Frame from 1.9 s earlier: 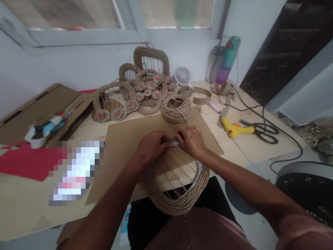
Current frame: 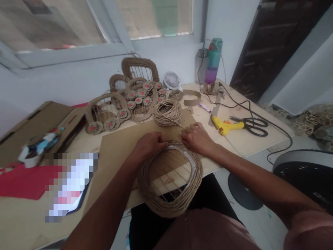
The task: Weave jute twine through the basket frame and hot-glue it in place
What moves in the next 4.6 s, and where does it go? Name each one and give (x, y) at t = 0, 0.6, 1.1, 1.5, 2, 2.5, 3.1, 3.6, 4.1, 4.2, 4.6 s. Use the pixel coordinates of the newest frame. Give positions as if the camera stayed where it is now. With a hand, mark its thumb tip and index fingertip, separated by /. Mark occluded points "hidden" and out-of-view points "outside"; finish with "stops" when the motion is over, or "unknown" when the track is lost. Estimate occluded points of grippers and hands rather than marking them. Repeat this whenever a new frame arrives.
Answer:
jute twine strand: (181, 127) (180, 130) (181, 131) (184, 133) (184, 133) (184, 133) (191, 133) (196, 133) (195, 136) stops
left hand: (166, 144)/(161, 146) (168, 144)/(162, 146) (169, 144)/(163, 146) (172, 144)/(164, 145) (172, 143)/(164, 145) (174, 144)/(167, 146) (178, 146)/(170, 146) (180, 149)/(173, 148) (182, 150)/(173, 149) (182, 150)/(173, 149) (184, 149)/(175, 148)
right hand: (183, 139)/(185, 142) (184, 144)/(185, 146) (184, 149)/(184, 152) (185, 150)/(183, 152) (188, 150)/(185, 151) (189, 152)/(188, 154) (195, 151)/(193, 151) (199, 154)/(195, 155) (196, 158)/(197, 163) (196, 158)/(197, 163) (195, 158)/(194, 161)

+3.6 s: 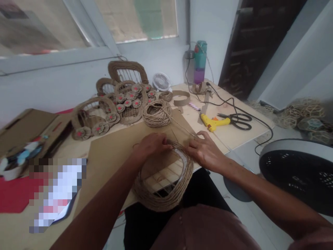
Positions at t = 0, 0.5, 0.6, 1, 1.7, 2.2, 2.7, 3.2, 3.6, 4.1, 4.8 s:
jute twine strand: (185, 131) (183, 134) (183, 134) (184, 134) (190, 139) (189, 137) (190, 139) (190, 139) (191, 140) (191, 141) (192, 144)
left hand: (170, 147)/(164, 147) (173, 148)/(163, 148) (173, 148)/(163, 148) (174, 147)/(166, 147) (174, 148)/(167, 147) (175, 150)/(169, 148) (176, 151)/(171, 148) (177, 150)/(172, 147) (179, 152)/(174, 148) (179, 152)/(175, 148) (183, 155)/(177, 150)
right hand: (188, 150)/(185, 152) (186, 154)/(186, 159) (186, 154)/(187, 159) (184, 155)/(184, 157) (196, 160)/(195, 164) (197, 160)/(195, 163) (196, 161)/(194, 163) (197, 161)/(194, 164) (196, 162)/(192, 164) (196, 163)/(192, 166) (195, 167)/(191, 169)

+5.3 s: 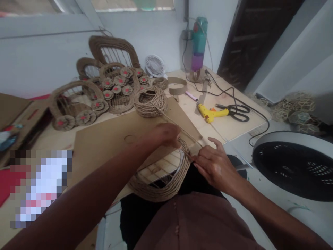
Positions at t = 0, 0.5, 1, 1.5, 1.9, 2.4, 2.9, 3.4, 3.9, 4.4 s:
jute twine strand: (190, 138) (193, 142) (194, 142) (193, 143) (192, 146) (192, 146) (183, 136) stops
left hand: (180, 148)/(174, 142) (182, 149)/(175, 140) (182, 149)/(175, 141) (182, 150)/(175, 141) (182, 151)/(175, 141) (173, 134)/(172, 138) (107, 166)/(114, 172) (102, 183)/(110, 194) (110, 186)/(118, 193) (112, 186)/(119, 187)
right hand: (195, 162)/(191, 164) (197, 167)/(191, 169) (196, 168)/(191, 170) (195, 168)/(189, 170) (189, 172)/(185, 175) (189, 175)/(181, 168) (189, 164)/(180, 157) (139, 169)/(132, 162) (137, 169)/(129, 158) (136, 168)/(128, 157)

